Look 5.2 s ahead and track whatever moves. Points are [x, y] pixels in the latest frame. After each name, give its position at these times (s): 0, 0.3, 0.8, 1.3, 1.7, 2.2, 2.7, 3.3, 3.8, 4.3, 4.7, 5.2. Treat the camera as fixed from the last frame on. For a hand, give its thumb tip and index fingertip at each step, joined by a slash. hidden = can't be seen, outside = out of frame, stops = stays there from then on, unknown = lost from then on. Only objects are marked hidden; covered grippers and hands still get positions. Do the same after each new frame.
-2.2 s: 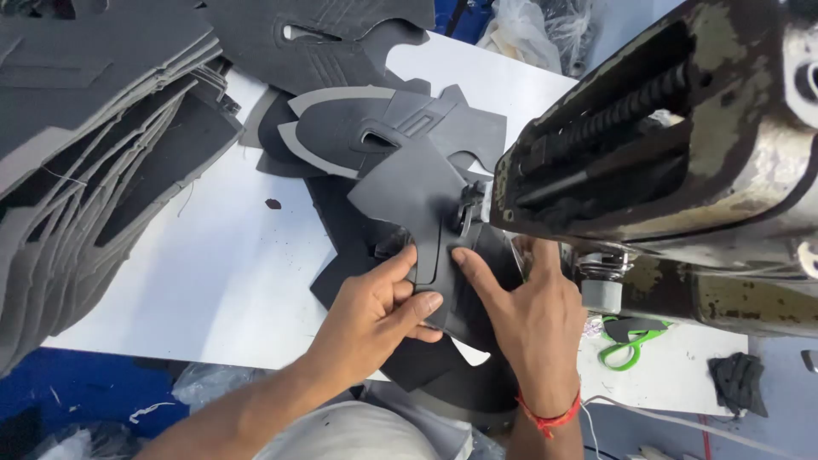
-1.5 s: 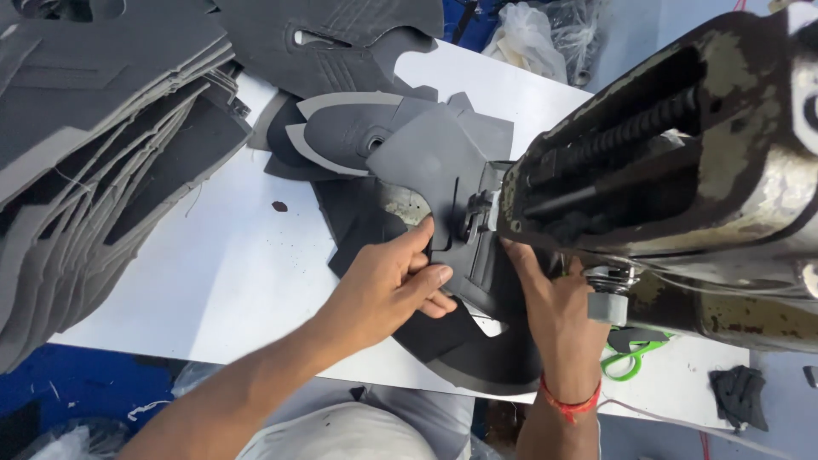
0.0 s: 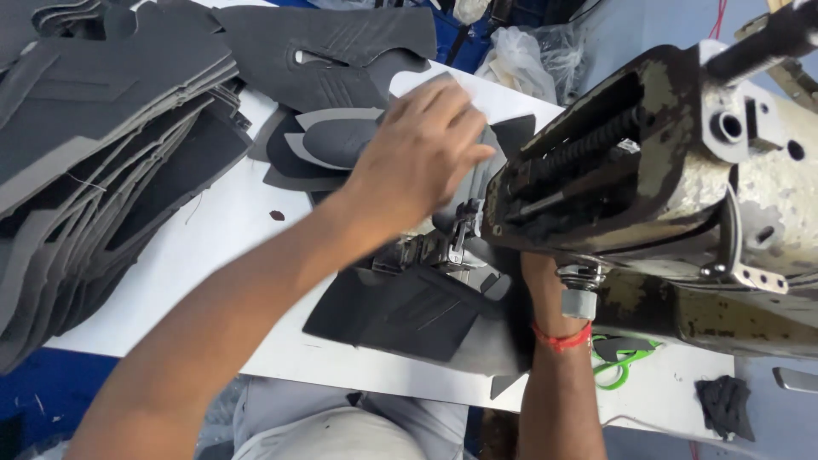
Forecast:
dark grey shoe upper: [335, 141] [335, 141] [335, 141] [309, 200] [287, 180] [346, 165] [263, 105] stops
dark grey shoe upper: [447, 256] [435, 218] [418, 227] [418, 227] [418, 227] [418, 227] [426, 221] [401, 222] [397, 262] [408, 262] [410, 219] [396, 203]
green-handled thread snips: hidden hidden hidden [409, 321] [370, 287] [412, 337] [455, 313] [492, 315] [524, 293] [510, 285] [500, 280] [508, 306]
left hand: [492, 153]/[476, 121] [416, 147]/[388, 127] [362, 260]/[372, 172] [304, 191]/[274, 207] [329, 231]/[272, 251] [337, 111]/[282, 44] [407, 219]/[414, 200] [400, 291]/[379, 307] [429, 275]/[429, 251] [435, 264]/[432, 220] [436, 227]/[454, 215] [415, 290]/[402, 221]
right hand: [530, 211]/[553, 187] [640, 234]/[636, 213] [528, 334]/[490, 334] [373, 318]/[417, 297] [337, 281]/[379, 270] [353, 343]/[398, 326] [414, 297]/[437, 275] [457, 305]/[474, 288] [483, 289]/[509, 259] [484, 266]/[496, 236] [464, 269]/[498, 284] [466, 291]/[492, 296]

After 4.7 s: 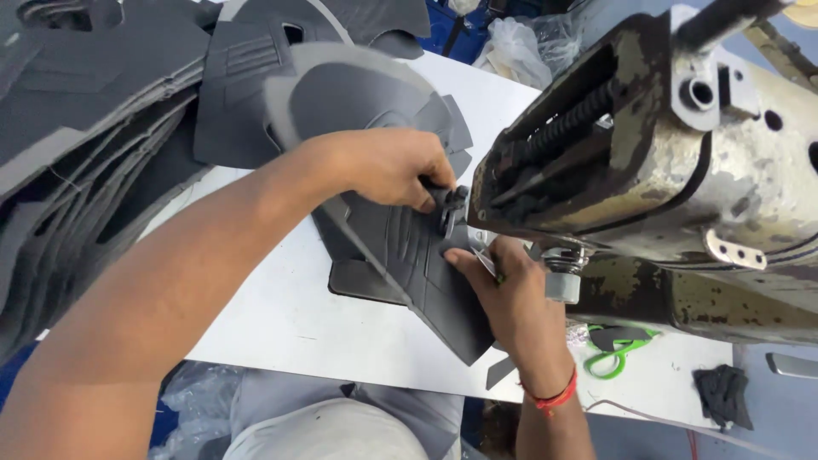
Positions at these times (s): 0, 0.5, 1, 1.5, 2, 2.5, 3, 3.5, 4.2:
dark grey shoe upper: [396, 204] [380, 187] [401, 166] [411, 138] [364, 117] [363, 119] [357, 116] [354, 111] [401, 169]
green-handled thread snips: [491, 266] [500, 292] [517, 300] [535, 256] [548, 278] [457, 373] stops
left hand: [425, 214]/[445, 202] [404, 277]/[390, 208] [419, 250]/[425, 187] [431, 216]/[441, 157] [421, 208]/[423, 153] [420, 202]/[422, 147] [421, 202]/[422, 148] [419, 202]/[419, 144] [410, 213]/[413, 177]
right hand: [454, 256]/[490, 270] [457, 277]/[484, 283] [476, 274]/[493, 270] [500, 237]/[510, 230] [522, 261]/[517, 268] [448, 360]/[441, 352] [448, 353]/[442, 346] [447, 353]/[440, 344] [449, 360]/[438, 346]

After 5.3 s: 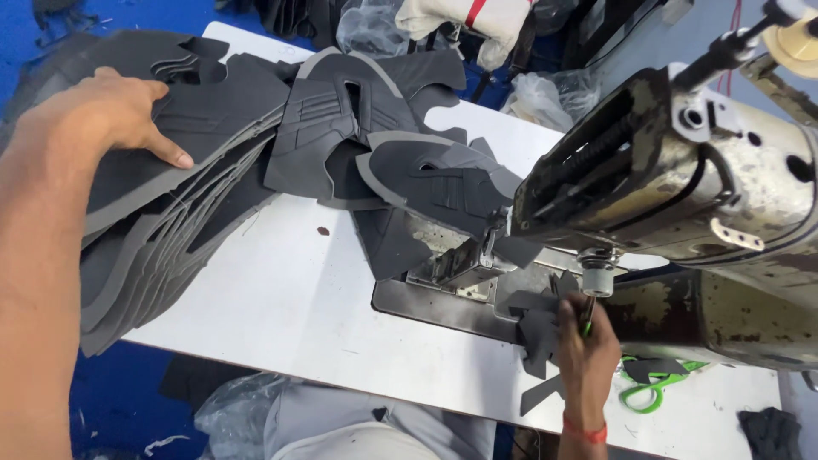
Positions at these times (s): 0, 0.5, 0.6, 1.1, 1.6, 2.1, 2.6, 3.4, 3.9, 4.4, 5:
dark grey shoe upper: [160, 134] [172, 118] [180, 98] [309, 194] [466, 330] [453, 323] [434, 325] [436, 319] [452, 318] [459, 307] [467, 283]
green-handled thread snips: [587, 317] [560, 344] [561, 346] [571, 369] [601, 397] [520, 376] [530, 371] [498, 369] [536, 337] [528, 312] [531, 283]
small dark grey trim strip: hidden [541, 316] [539, 318] [550, 321] [559, 345] [487, 325] [487, 326] [468, 325] [482, 322] [480, 307] [480, 282]
left hand: [185, 165]/[153, 87] [207, 134]/[164, 58] [207, 112]/[164, 46] [282, 249]/[265, 252] [448, 344]/[458, 318] [434, 347]/[443, 316] [427, 339]/[432, 325] [438, 344]/[419, 340] [443, 340]/[437, 331] [455, 334]/[451, 313] [462, 308]/[447, 310]
right hand: [566, 303]/[565, 300] [537, 337]/[534, 326] [533, 340]/[535, 322] [548, 344]/[558, 343] [548, 367]/[580, 344] [485, 357]/[490, 338] [485, 360]/[499, 341] [468, 346]/[474, 329] [497, 328]/[513, 312] [478, 305]/[527, 302] [481, 281]/[533, 274]

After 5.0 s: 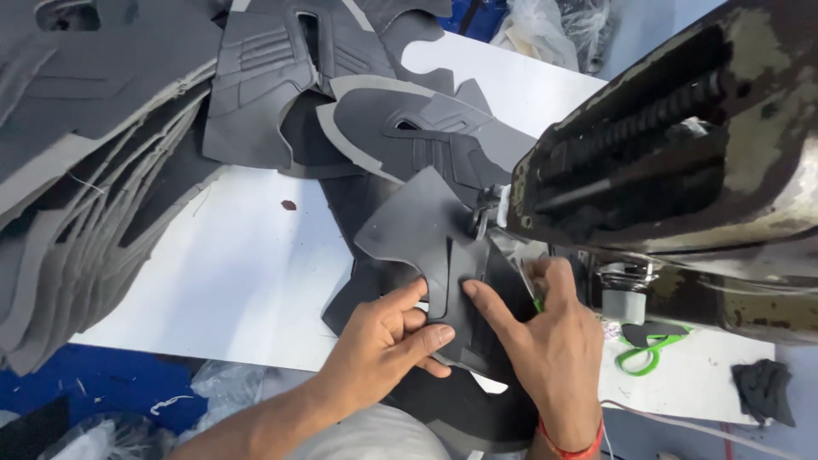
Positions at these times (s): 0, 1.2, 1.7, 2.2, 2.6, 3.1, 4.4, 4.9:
dark grey shoe upper: [422, 138] [422, 138] [422, 138] [422, 138] [422, 138] [422, 138] [292, 169] [333, 79]
dark grey shoe upper: [454, 294] [466, 229] [480, 206] [486, 205] [471, 192] [454, 216] stops
green-handled thread snips: [533, 291] [582, 259] hidden hidden hidden [566, 337] [389, 292] [501, 296]
small dark grey trim strip: [470, 291] [495, 249] hidden hidden hidden hidden hidden hidden
left hand: [448, 329]/[430, 328] [466, 259]/[459, 226] [474, 218]/[452, 214] [475, 193]/[449, 199] [488, 130]/[443, 94] [304, 185]/[342, 153] [331, 156]/[292, 159] [435, 224]/[444, 197]
right hand: [471, 291]/[535, 277] [530, 252]/[540, 230] [539, 213]/[550, 188] [547, 194]/[575, 168] [597, 179]/[631, 144] [586, 331]/[536, 310] [358, 294]/[394, 281] [480, 275]/[464, 278]

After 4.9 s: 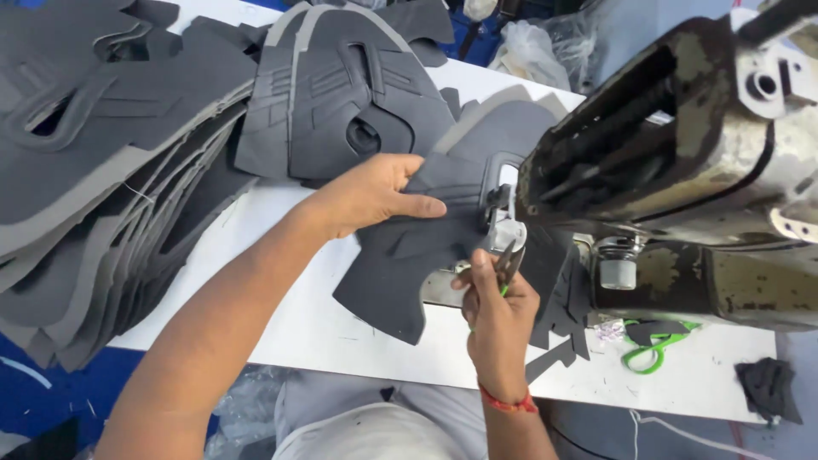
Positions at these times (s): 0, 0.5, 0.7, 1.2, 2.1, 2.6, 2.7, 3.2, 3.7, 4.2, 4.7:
dark grey shoe upper: [460, 204] [440, 192] [438, 201] [447, 202] [441, 252] [434, 204] [441, 202] [439, 172] [448, 150] [449, 119] [413, 87]
green-handled thread snips: [504, 275] [539, 277] [513, 295] [527, 287] [529, 261] [530, 248] [530, 255] [544, 292] [563, 257] [571, 229] [498, 331]
left hand: [442, 210]/[449, 190] [427, 241]/[432, 223] [432, 243]/[435, 238] [448, 249]/[423, 268] [476, 243]/[459, 210] [474, 200]/[484, 192] [478, 191]/[498, 174] [455, 251]/[451, 187] [463, 221]/[471, 167] [467, 189]/[481, 141] [461, 181]/[467, 146]
right hand: [484, 256]/[469, 261] [501, 256]/[502, 251] [484, 286]/[505, 260] [498, 271]/[506, 249] [517, 240]/[524, 215] [498, 247]/[535, 245] [494, 248]/[536, 261] [506, 274]/[533, 270] [522, 238]/[536, 244] [558, 236]/[536, 203] [482, 319]/[476, 317]

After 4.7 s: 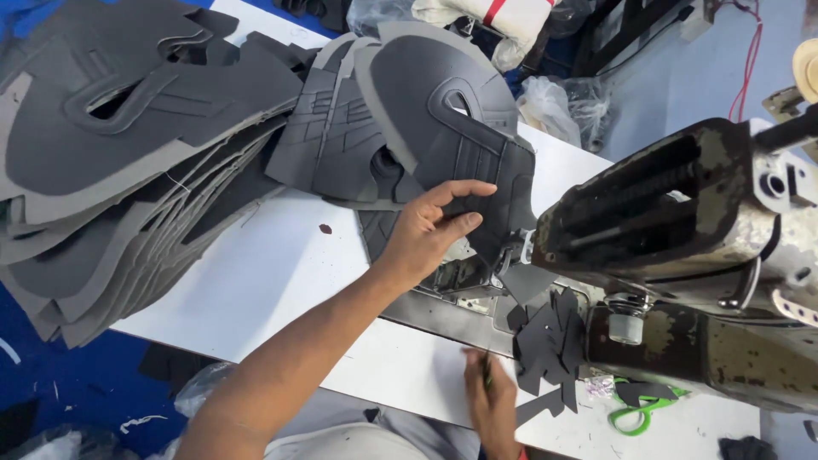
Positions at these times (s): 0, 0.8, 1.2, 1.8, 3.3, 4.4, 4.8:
dark grey shoe upper: [454, 134] [461, 186] stops
dark grey shoe upper: [138, 105] [138, 105] [138, 95] [141, 88] [430, 349] [444, 346] [443, 339]
green-handled thread snips: [487, 373] [489, 391] [525, 381] [582, 365] [499, 384] [525, 367] [521, 361]
small dark grey trim strip: hidden hidden hidden [537, 349] [458, 367] [473, 352] [469, 345]
left hand: [482, 222]/[492, 192] [410, 223]/[411, 186] [144, 125]/[119, 77] [152, 81]/[99, 40] [418, 369]/[422, 381] [440, 371]/[440, 348] [441, 366]/[442, 342]
right hand: [473, 358]/[467, 356] [480, 376]/[476, 365] [527, 321]/[542, 320] [559, 354]/[555, 345] [460, 377]/[456, 377] [494, 356]/[509, 331] [491, 347]/[506, 329]

